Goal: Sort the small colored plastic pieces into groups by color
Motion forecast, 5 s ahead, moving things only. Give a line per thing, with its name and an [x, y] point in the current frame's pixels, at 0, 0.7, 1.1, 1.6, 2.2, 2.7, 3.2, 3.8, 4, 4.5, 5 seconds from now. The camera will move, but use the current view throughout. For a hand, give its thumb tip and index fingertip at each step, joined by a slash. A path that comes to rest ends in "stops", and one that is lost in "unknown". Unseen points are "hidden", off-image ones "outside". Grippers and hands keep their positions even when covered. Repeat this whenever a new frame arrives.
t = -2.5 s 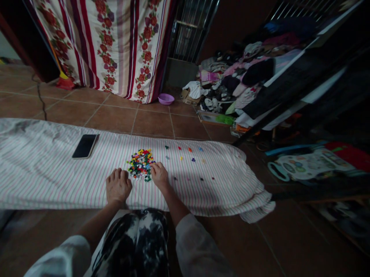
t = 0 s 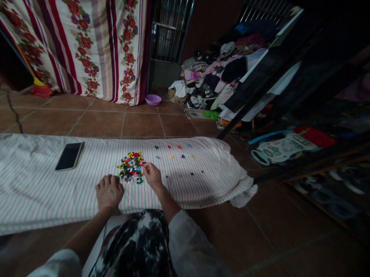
light blue plastic piece: [142, 167] [189, 148] [193, 147] [191, 146] stops
yellow plastic piece: hidden hidden hidden hidden hidden hidden hidden [139, 158] [146, 159] [172, 158] [173, 157]
right hand: [145, 168]/[144, 168] [190, 151]/[188, 149] [194, 148]/[192, 146] [193, 149]/[190, 145] [186, 146]/[183, 143] [148, 164]/[144, 163] [140, 158]/[138, 157] [140, 160]/[137, 158] [149, 160]/[145, 159] [174, 159]/[172, 157] [175, 159]/[173, 157]

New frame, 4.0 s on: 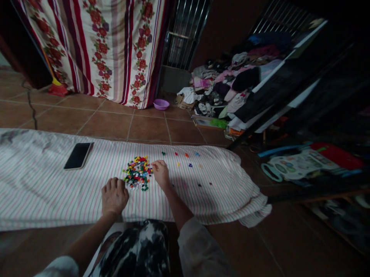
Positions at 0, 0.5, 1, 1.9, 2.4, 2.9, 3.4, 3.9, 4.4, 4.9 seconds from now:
yellow plastic piece: [152, 165] [178, 166] stops
right hand: [155, 166]/[151, 165] [180, 167]/[179, 165] [182, 167]/[179, 164] [163, 177]/[158, 175] [149, 182]/[144, 177] [149, 183]/[143, 178] [149, 181]/[145, 179] [149, 182]/[146, 181] [149, 183]/[144, 180] [147, 183]/[143, 178]

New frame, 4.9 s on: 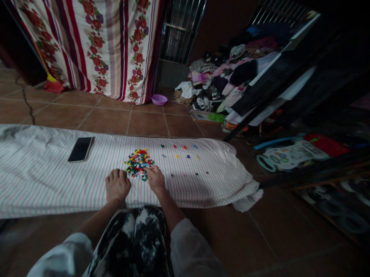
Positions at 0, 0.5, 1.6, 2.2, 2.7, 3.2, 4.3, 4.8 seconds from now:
dark green plastic piece: hidden hidden hidden [153, 167] [154, 168] [160, 159] [165, 147] [165, 147]
right hand: [148, 173]/[144, 169] [149, 173]/[146, 171] [153, 171]/[150, 167] [155, 171]/[151, 168] [155, 171]/[153, 168] [160, 162]/[158, 159] [169, 150]/[167, 146] [161, 168]/[157, 166]

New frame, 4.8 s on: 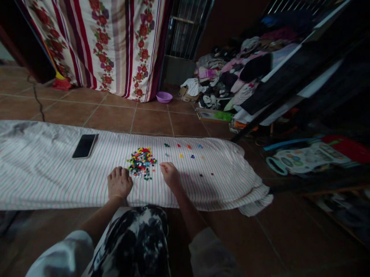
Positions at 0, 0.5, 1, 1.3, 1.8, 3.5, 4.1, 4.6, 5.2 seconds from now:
black plastic piece: hidden hidden hidden hidden [155, 169] hidden [202, 176] stops
right hand: [164, 167]/[159, 166] [151, 173]/[146, 170] [151, 174]/[146, 173] [152, 175]/[147, 173] [157, 171]/[156, 166] unknown

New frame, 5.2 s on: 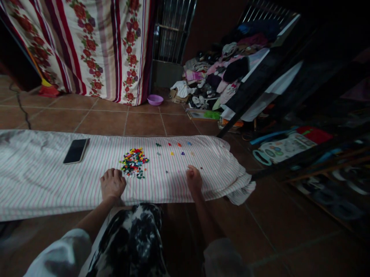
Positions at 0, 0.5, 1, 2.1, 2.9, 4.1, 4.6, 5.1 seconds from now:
brown plastic piece: hidden hidden hidden hidden hidden [125, 167] [165, 166] [204, 170]
left hand: [120, 177]/[120, 175] [120, 177]/[120, 174] [120, 179]/[119, 174] [125, 186]/[117, 175] [127, 185]/[119, 174] [127, 185]/[119, 174] [131, 187]/[120, 175] [131, 192]/[123, 185]
right hand: [190, 171]/[188, 167] [145, 180]/[144, 176] [145, 182]/[144, 174] [149, 182]/[143, 177] [135, 170]/[132, 171] [127, 168]/[125, 167] [165, 168]/[164, 167] [207, 173]/[205, 171]

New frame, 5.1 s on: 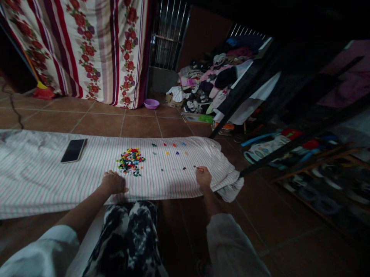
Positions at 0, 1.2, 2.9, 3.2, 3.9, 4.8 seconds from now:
pink plastic piece: hidden hidden hidden [130, 167] [147, 169] [174, 169]
left hand: [128, 189]/[120, 183] [128, 188]/[118, 183] [131, 187]/[120, 175] [129, 188]/[117, 174] stops
right hand: [200, 170]/[198, 169] [187, 177]/[184, 174] [131, 170]/[128, 170] [130, 170]/[129, 169] [147, 170]/[147, 169] [175, 170]/[174, 169]

